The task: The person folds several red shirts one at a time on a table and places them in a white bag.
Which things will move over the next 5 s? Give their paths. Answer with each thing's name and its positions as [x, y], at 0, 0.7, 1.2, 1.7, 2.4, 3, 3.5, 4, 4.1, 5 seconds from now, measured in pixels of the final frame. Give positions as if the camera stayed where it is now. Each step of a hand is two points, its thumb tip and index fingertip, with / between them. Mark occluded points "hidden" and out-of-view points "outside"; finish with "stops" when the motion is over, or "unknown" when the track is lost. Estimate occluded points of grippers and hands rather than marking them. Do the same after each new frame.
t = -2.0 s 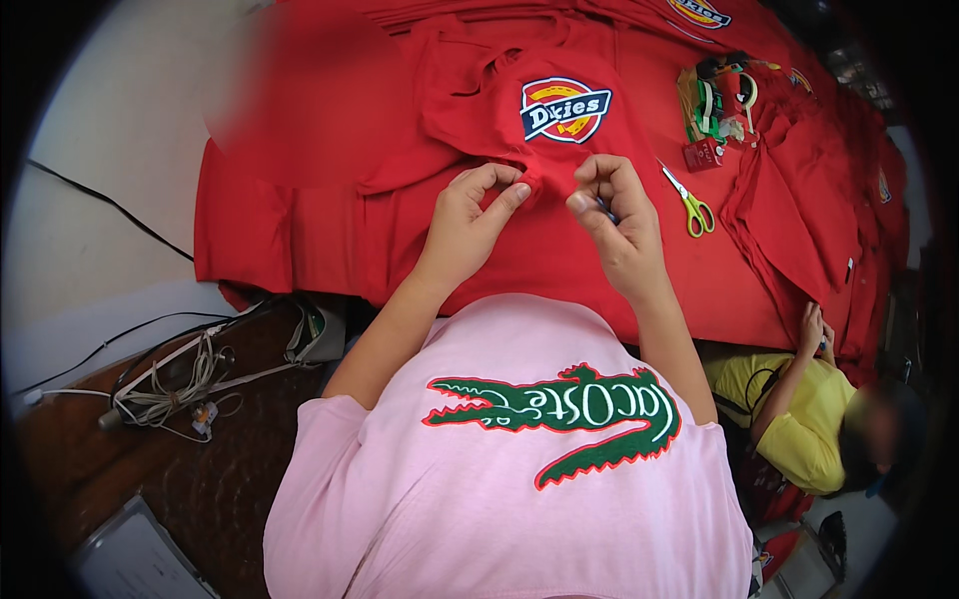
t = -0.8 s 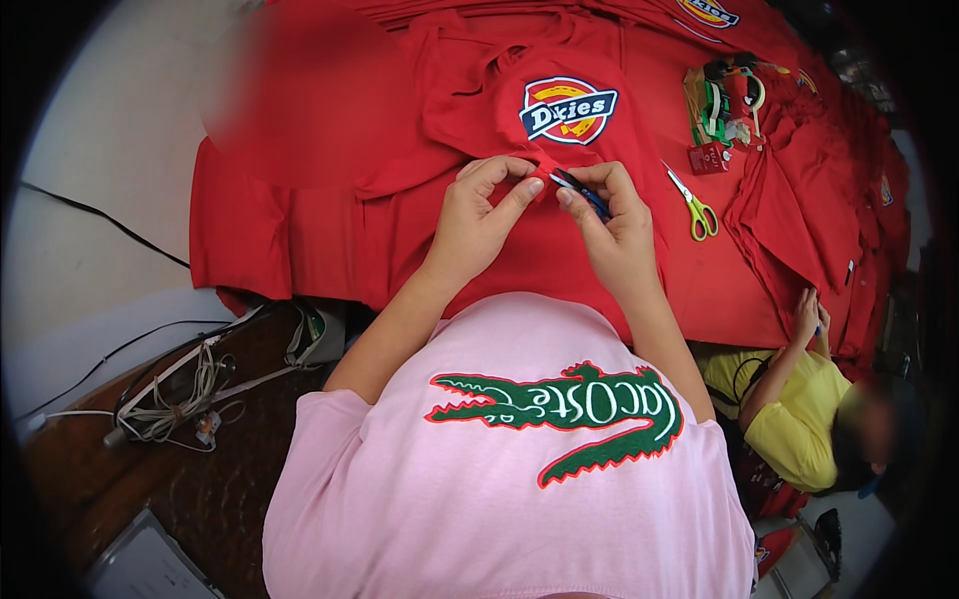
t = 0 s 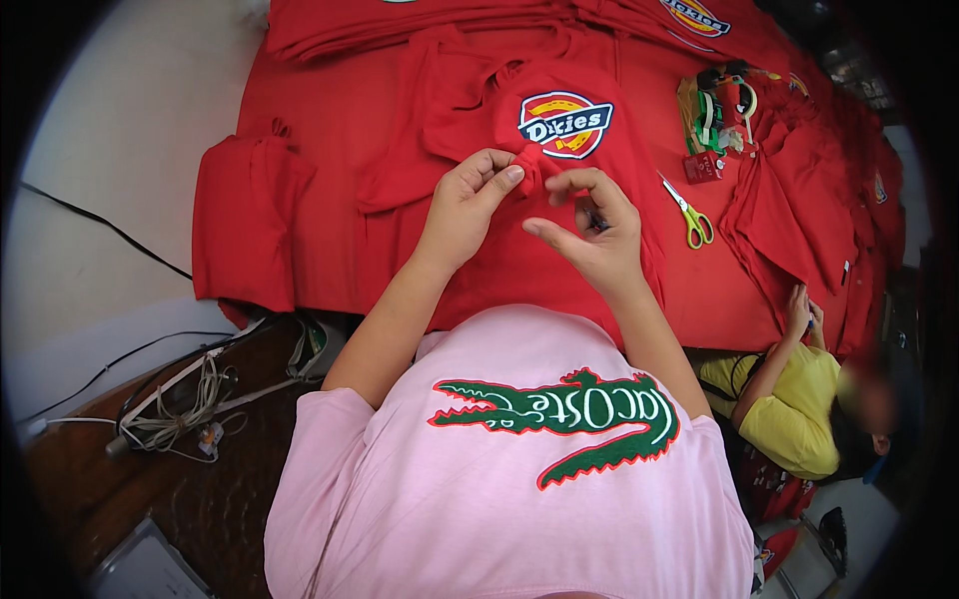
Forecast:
red Dickies tank top: [557, 162] [522, 180] [525, 191] [530, 201] [543, 220] [591, 197] [575, 197] [721, 357] [590, 332] [520, 219]
blue thread snips: [596, 220] [685, 248] [677, 288] stops
left hand: [517, 170]/[527, 169] [337, 166]/[341, 164] [449, 288]/[436, 288] [416, 223]/[414, 213] [352, 194]/[366, 185] [179, 216]/[147, 208] unknown
right hand: [536, 219]/[551, 209] [676, 248]/[687, 235] [647, 320]/[658, 317] [681, 271]/[694, 257] [718, 273]/[719, 245] [863, 290]/[864, 245] [867, 330]/[876, 291] unknown

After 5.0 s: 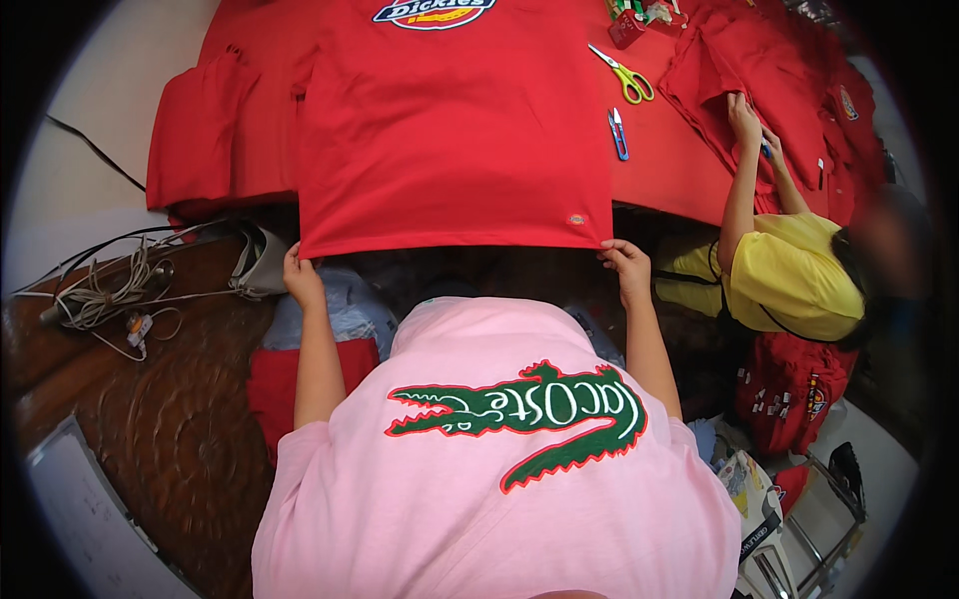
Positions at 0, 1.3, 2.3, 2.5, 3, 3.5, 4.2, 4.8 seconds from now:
red Dickies tank top: [450, 97] [443, 120] [451, 116] [452, 117] [426, 36] [451, 107] stops
left hand: [303, 249]/[302, 241] [327, 81]/[324, 72] [371, 8]/[360, 9] [362, 13]/[354, 19] outside outside [336, 38]/[334, 61] [321, 113]/[314, 106]
right hand: [607, 251]/[604, 244] [542, 95]/[558, 88] [528, 40]/[541, 48] [540, 59]/[554, 67] outside outside [557, 36]/[571, 50] [607, 112]/[634, 114]

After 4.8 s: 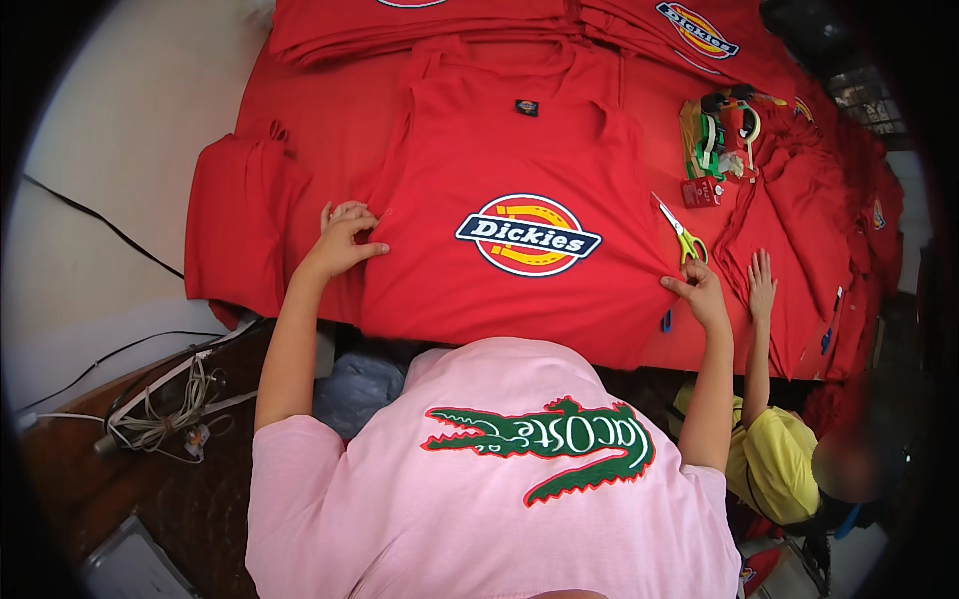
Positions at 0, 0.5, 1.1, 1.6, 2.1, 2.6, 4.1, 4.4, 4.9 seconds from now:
red Dickies tank top: [521, 270] [522, 275] [519, 277] [519, 265] [527, 240] [545, 223] [543, 267] [540, 322] [520, 244]
left hand: [386, 243]/[376, 228] [379, 272]/[370, 244] [410, 207]/[399, 180] [427, 105]/[419, 109] [409, 57]/[451, 64] [382, 37]/[419, 48] [583, 346]/[603, 233] [183, 109]/[349, 20] [365, 45]/[436, 62]
right hand: [663, 282]/[686, 287] [663, 300]/[677, 289] [657, 241]/[663, 228] [624, 131]/[620, 141] [656, 96]/[620, 95] [674, 102]/[651, 92] [694, 316]/[621, 140] [824, 162]/[775, 137] [633, 84]/[611, 92]

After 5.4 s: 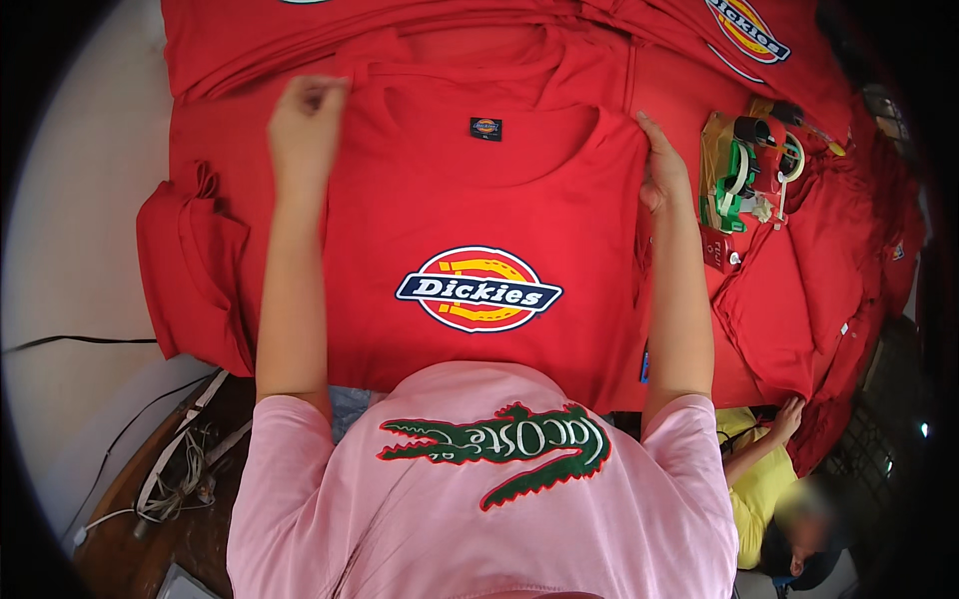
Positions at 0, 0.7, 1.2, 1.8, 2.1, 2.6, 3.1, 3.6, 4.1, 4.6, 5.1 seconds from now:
red Dickies tank top: [477, 310] [484, 306] [483, 306] [476, 304] [474, 307] [474, 307] [475, 315] [482, 310] [484, 308] [477, 308] [482, 282]
left hand: [351, 88]/[349, 90] [572, 146]/[574, 149] [581, 137]/[570, 149] [578, 102]/[582, 105] [490, 95]/[499, 89] [319, 285]/[307, 262] [327, 284]/[311, 264] [336, 294]/[316, 278] [330, 270]/[314, 256] [332, 255]/[328, 246] [184, 426]/[205, 410]
right hand: [634, 111]/[618, 112] [605, 153]/[595, 147] [597, 147]/[587, 139] [636, 130]/[613, 126] [633, 183]/[624, 173] [605, 321]/[620, 320] [635, 324]/[655, 318] [631, 329]/[642, 324] [647, 320]/[664, 305] stops

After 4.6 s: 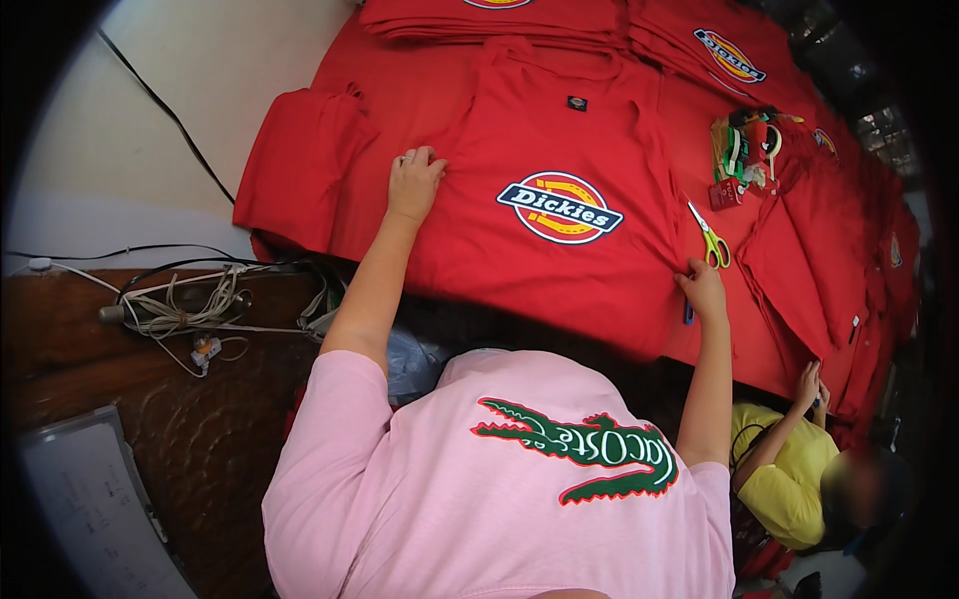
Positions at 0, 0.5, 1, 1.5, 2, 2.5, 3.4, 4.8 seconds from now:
red Dickies tank top: [550, 241] [548, 240] [542, 239] [570, 243] [542, 335] [600, 116] [529, 223] [531, 216]
left hand: [443, 172]/[442, 162] [262, 215]/[305, 197] [424, 211]/[412, 189] [328, 165]/[310, 166] [282, 237]/[260, 234] [277, 38]/[281, 28] [368, 231]/[377, 230] [444, 98]/[446, 91]
right hand: [679, 278]/[689, 265] [681, 276]/[691, 268] [672, 276]/[684, 265] [774, 289]/[790, 286] [753, 375]/[774, 356] [844, 176]/[846, 146] [668, 306]/[668, 299] [631, 137]/[631, 140]

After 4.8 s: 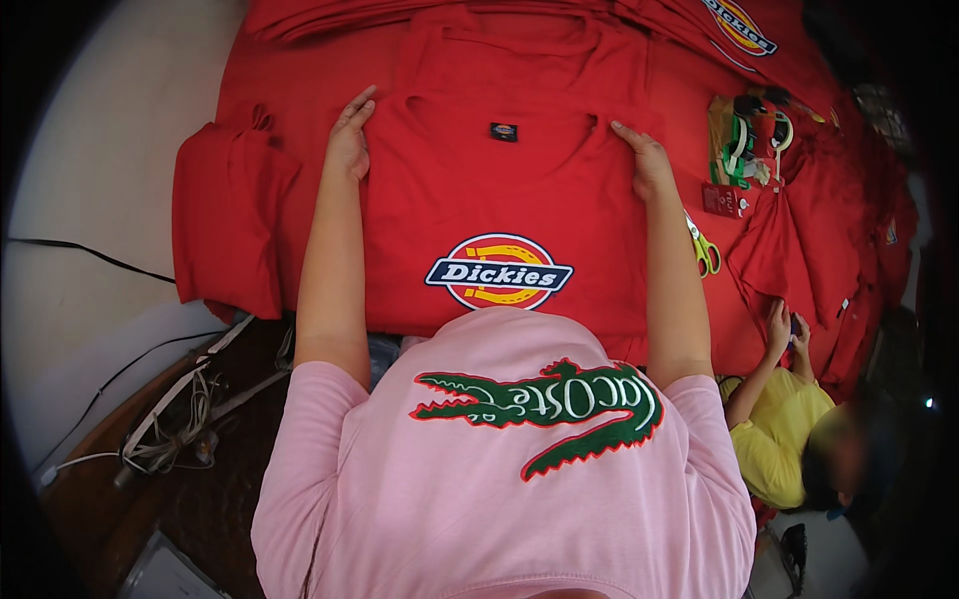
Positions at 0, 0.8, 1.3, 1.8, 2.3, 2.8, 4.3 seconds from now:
left hand: [374, 100]/[377, 87] [475, 219]/[461, 168] [496, 254]/[492, 202] [437, 124]/[406, 89] [458, 190]/[432, 144] [366, 306]/[333, 287] unknown
right hand: [614, 123]/[612, 122] [625, 212]/[643, 188] [559, 220]/[587, 182] [595, 146]/[604, 113] [563, 199]/[582, 163] [625, 314]/[643, 290] unknown

